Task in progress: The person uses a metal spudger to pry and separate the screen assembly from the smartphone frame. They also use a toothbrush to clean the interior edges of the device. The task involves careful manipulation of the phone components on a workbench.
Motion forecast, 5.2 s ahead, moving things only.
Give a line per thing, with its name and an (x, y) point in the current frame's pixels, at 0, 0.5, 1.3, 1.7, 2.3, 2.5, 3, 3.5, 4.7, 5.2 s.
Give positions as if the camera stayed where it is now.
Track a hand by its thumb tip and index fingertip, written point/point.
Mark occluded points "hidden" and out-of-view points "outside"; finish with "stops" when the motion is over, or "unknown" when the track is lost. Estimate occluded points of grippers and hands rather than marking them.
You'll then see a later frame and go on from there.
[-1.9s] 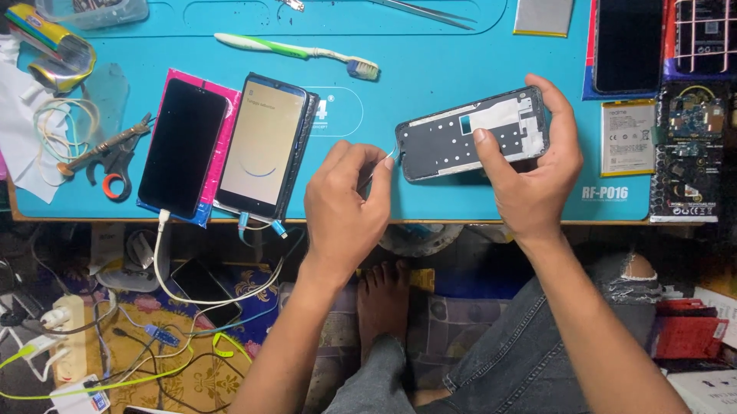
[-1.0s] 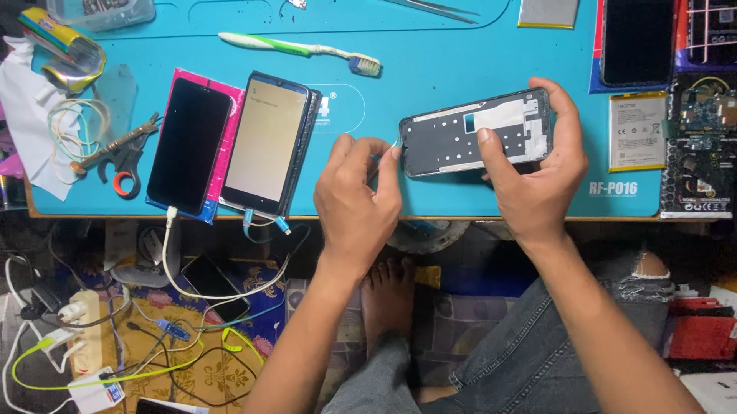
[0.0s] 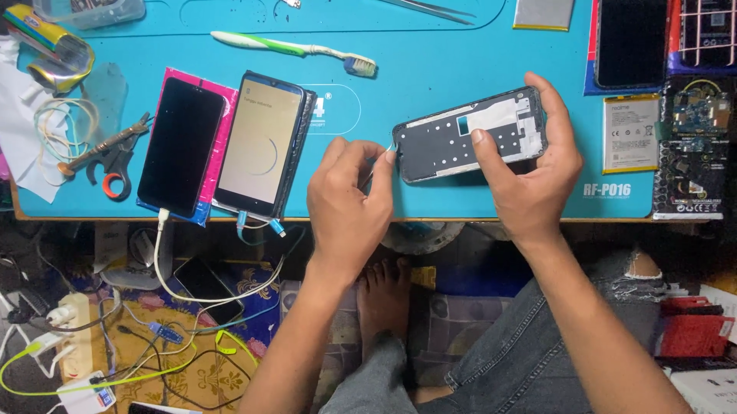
thin metal spudger: (372, 173) (366, 175) (366, 176) (366, 176) (368, 174) (369, 175) (370, 173) (369, 170) (291, 224) (372, 172)
left hand: (386, 155)/(386, 162) (384, 158)/(385, 162) (386, 159)/(386, 165) (385, 158)/(387, 163) (386, 156)/(387, 164) (389, 156)/(389, 162) (387, 155)/(389, 162) (384, 152)/(387, 159) (300, 201)/(307, 203) (387, 154)/(388, 159)

